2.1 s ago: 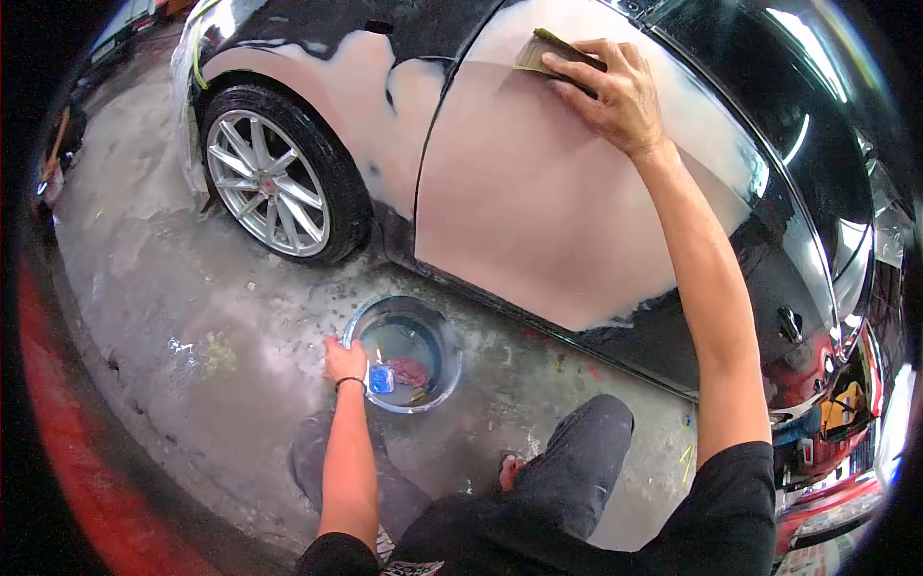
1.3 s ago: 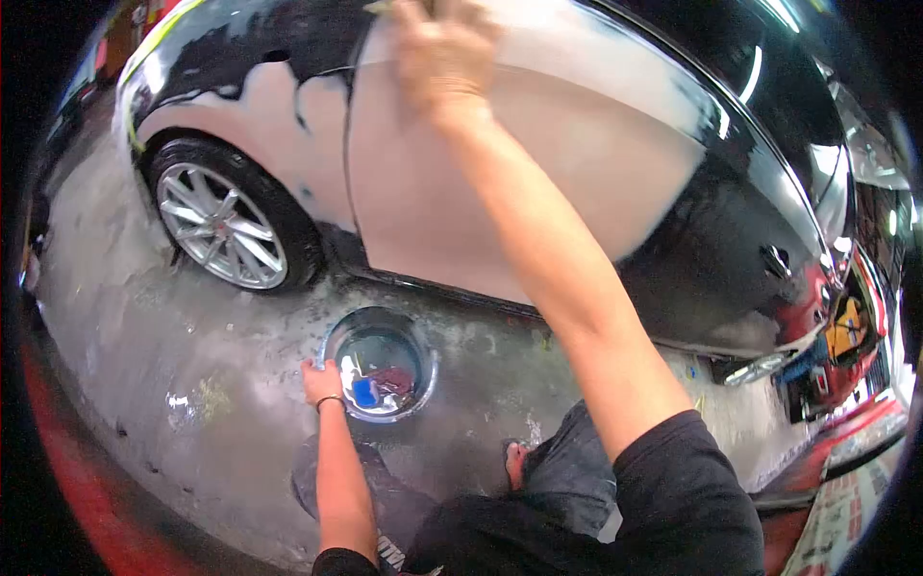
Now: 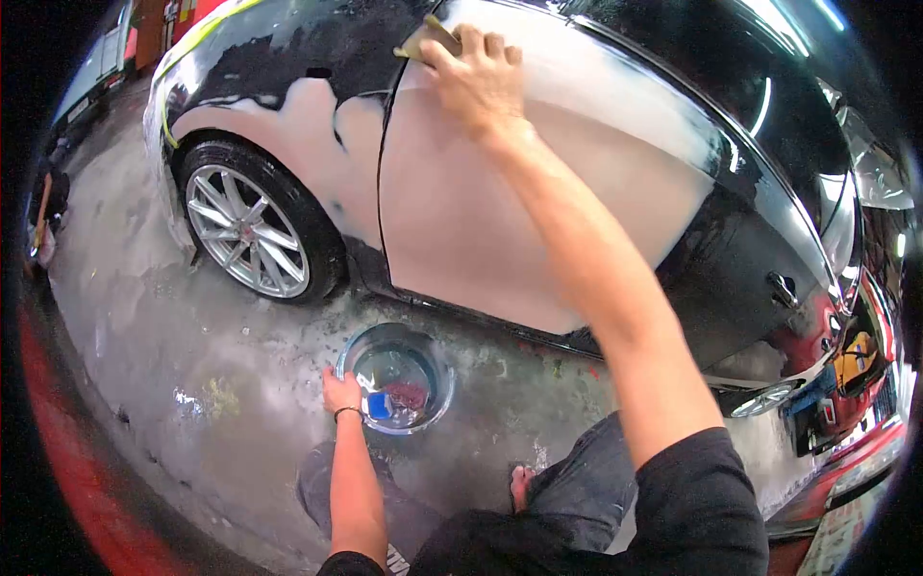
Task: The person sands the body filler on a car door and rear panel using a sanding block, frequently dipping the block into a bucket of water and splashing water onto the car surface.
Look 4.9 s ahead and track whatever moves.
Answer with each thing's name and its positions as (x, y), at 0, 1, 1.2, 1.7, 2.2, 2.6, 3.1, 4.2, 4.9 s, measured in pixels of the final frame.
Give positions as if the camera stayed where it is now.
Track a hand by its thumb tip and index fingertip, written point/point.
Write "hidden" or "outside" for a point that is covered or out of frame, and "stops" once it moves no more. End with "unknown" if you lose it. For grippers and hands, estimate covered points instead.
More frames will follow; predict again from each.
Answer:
sanding block wrapped in sandpaper: (436, 42) (470, 8) (485, 70) (431, 46) (455, 16) (425, 44) (433, 72) hidden (502, 76)
right hand: (438, 67)/(430, 50) (479, 26)/(467, 8) (496, 93)/(476, 73) (438, 69)/(420, 49) (447, 39)/(441, 16) (438, 69)/(419, 51) (443, 98)/(417, 79) (505, 41)/(491, 19) (509, 97)/(487, 74)

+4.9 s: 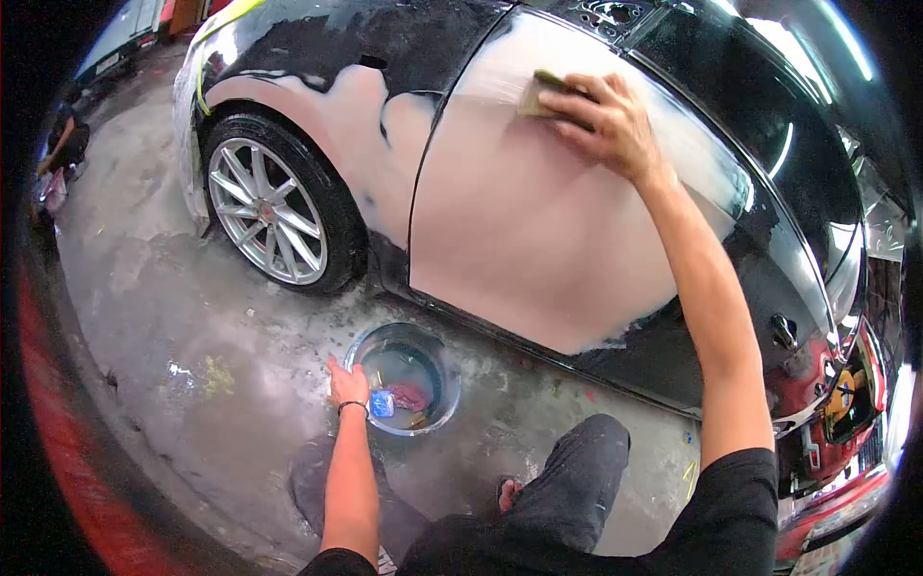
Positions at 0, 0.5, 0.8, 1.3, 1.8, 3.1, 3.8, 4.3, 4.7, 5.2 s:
sanding block wrapped in sandpaper: (560, 98) (526, 68) (583, 88) (574, 112) (504, 79) (528, 41) (528, 366) (454, 369) (392, 387) (392, 374)
dark plastic water bucket: (404, 379) (403, 379) (403, 378) (402, 378) (401, 379) (431, 411) (480, 430) stops
left hand: (356, 366)/(329, 356) (357, 367)/(328, 358) (356, 366)/(327, 357) (355, 367)/(327, 359) (355, 368)/(327, 359) (386, 387)/(383, 368) (481, 371)/(482, 351) (442, 351)/(447, 348) (375, 366)/(386, 365) (392, 358)/(385, 358)
right hand: (562, 119)/(546, 94) (529, 95)/(516, 71) (581, 112)/(572, 86) (577, 138)/(564, 113) (510, 100)/(495, 81) (531, 54)/(529, 37) (550, 344)/(524, 351) (482, 408)/(471, 420) (436, 440)/(439, 442) (598, 123)/(586, 138)

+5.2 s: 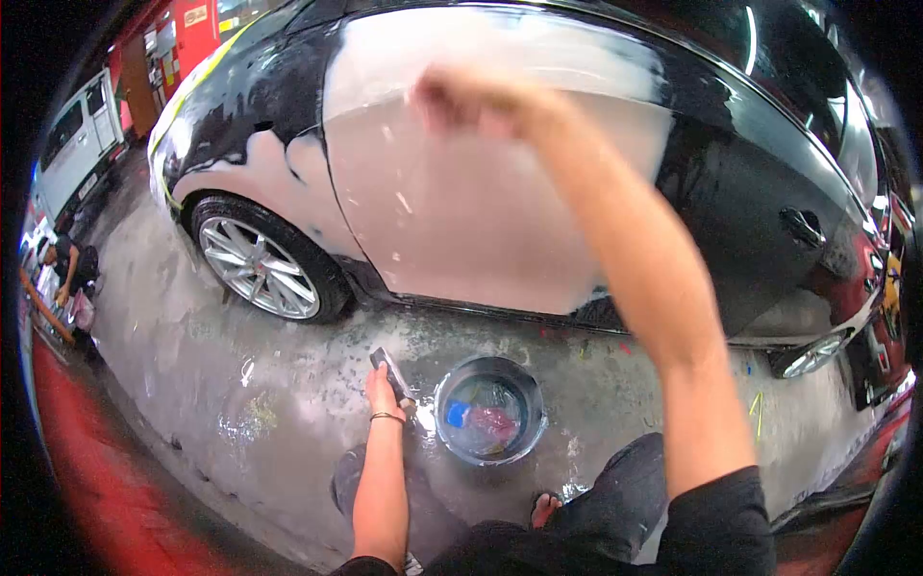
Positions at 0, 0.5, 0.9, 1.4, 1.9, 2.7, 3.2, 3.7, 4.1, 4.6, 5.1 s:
sanding block wrapped in sandpaper: (389, 374) (404, 200) (640, 73) (539, 44) (416, 32) (451, 13) (673, 67) (672, 84) (372, 85) (352, 76) (376, 72)
left hand: (382, 361)/(382, 361) (419, 207)/(397, 181) (644, 92)/(644, 64) (558, 60)/(539, 36) (435, 46)/(417, 21) (471, 29)/(459, 6) (670, 87)/(675, 65) (677, 107)/(675, 79) (393, 87)/(362, 81) (380, 80)/(354, 68) (425, 6)/outside
right hand: (416, 87)/(413, 106) (597, 253)/(594, 246) (758, 121)/(761, 103) (765, 137)/(767, 115) (766, 134)/(767, 112) (756, 146)/(756, 129) (763, 136)/(760, 112) stops

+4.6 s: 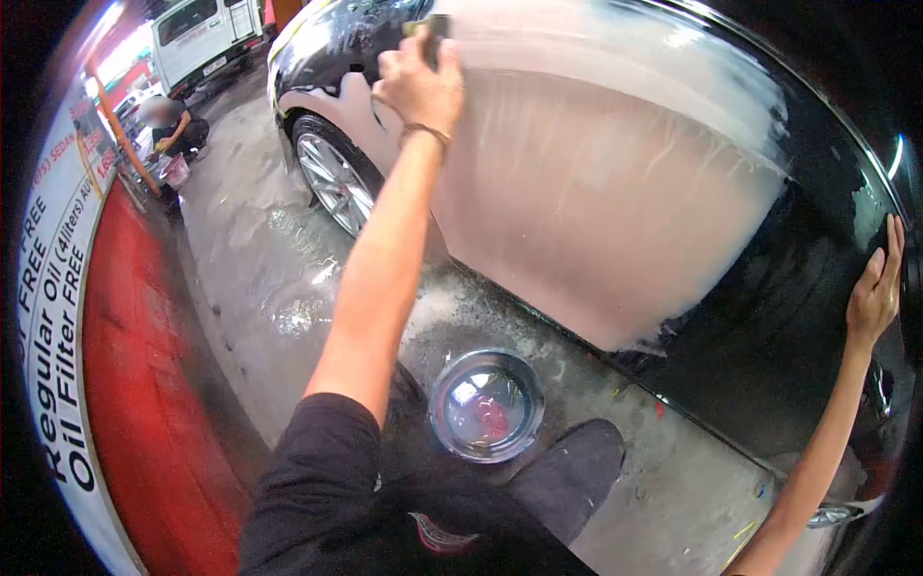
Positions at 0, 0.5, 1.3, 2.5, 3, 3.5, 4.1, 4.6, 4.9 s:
sanding block wrapped in sandpaper: (428, 39) (450, 39) (490, 43) (542, 35) (452, 32) (431, 54) (424, 23) (439, 19) (669, 56)
left hand: (457, 48)/(433, 31) outside (509, 64)/(495, 44) (572, 64)/(554, 39) (471, 39)/(445, 34) (454, 62)/(432, 50) (442, 28)/(421, 17) (467, 25)/(444, 7) (686, 85)/(681, 47)
right hand: (883, 252)/(890, 217) (888, 253)/(893, 218) (883, 255)/(892, 222) (882, 264)/(890, 236) (886, 252)/(891, 220) stops

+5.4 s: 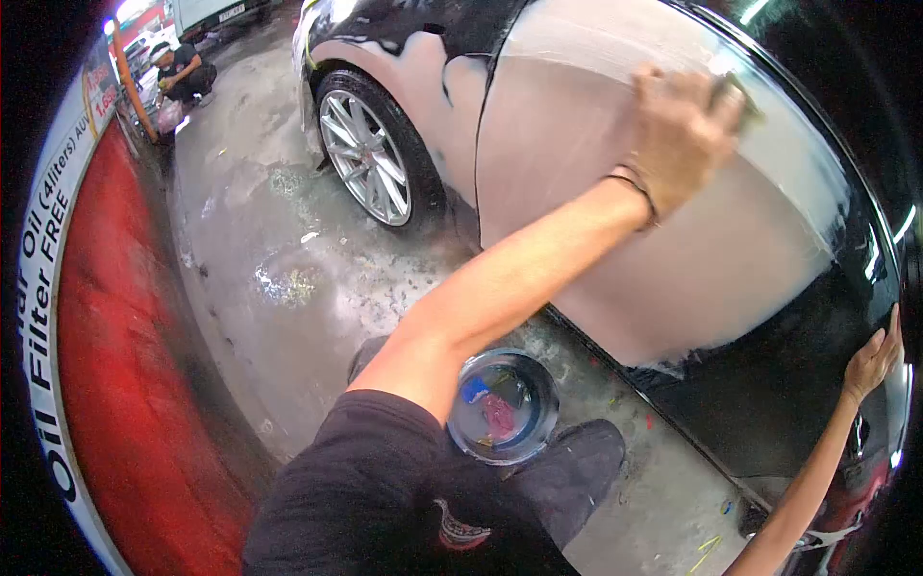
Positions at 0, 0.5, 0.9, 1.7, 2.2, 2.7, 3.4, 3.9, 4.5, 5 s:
sanding block wrapped in sandpaper: (725, 104) (518, 19) (558, 41) (656, 11) (682, 24) outside (748, 115) (772, 161) (864, 227) (866, 234)
left hand: (733, 137)/(735, 103) (538, 37)/(524, 8) (571, 62)/(564, 25) (673, 35)/(668, 2) (699, 46)/(685, 14) (599, 11)/outside (729, 137)/(765, 125) (744, 156)/(786, 174) (853, 221)/(874, 232) (851, 219)/(873, 235)
right hand: (885, 330)/(897, 306) (886, 331)/(899, 304) (887, 331)/(899, 308) (888, 332)/(899, 306) (887, 335)/(898, 312) (887, 335)/(898, 310) (888, 332)/(899, 309) (888, 342)/(899, 321) (888, 339)/(899, 315) (887, 344)/(899, 325)

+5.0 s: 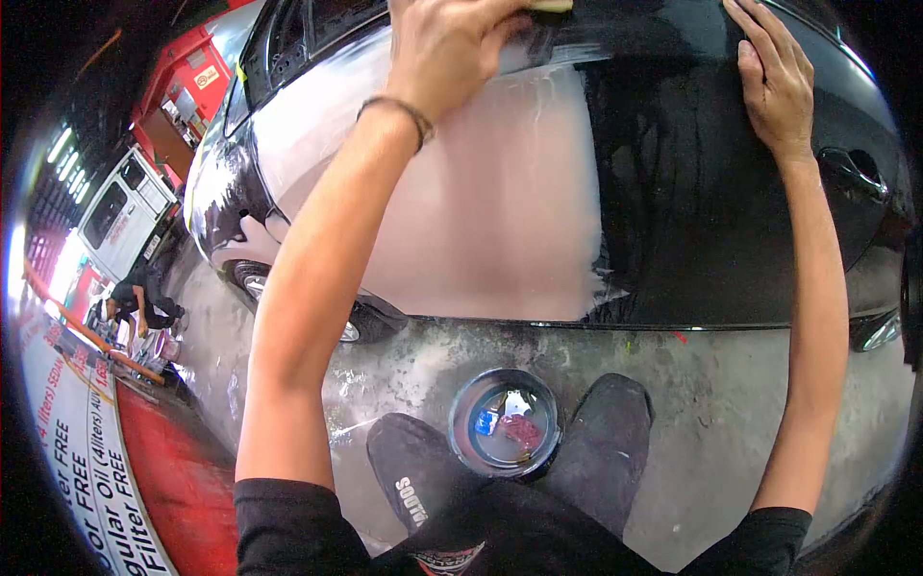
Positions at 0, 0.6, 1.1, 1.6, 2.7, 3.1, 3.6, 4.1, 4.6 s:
sanding block wrapped in sandpaper: (541, 4) (494, 61) (418, 148) (430, 388) (427, 367) (447, 359) (437, 364) (416, 369) (430, 378)
left hand: (510, 20)/outside (487, 79)/(519, 47) (424, 180)/(431, 141) (430, 379)/(427, 366) (424, 356)/(431, 350) (443, 349)/(448, 344) (433, 352)/(439, 349) (396, 361)/(415, 355) (420, 370)/(428, 370)
right hand: (753, 47)/(741, 11) (751, 41)/(731, 3) (687, 104)/(663, 111) (502, 446)/(511, 449) (355, 101)/(358, 32) (259, 203)/(238, 164) (433, 144)/(415, 89) (496, 425)/(504, 434) (427, 388)/(433, 403)

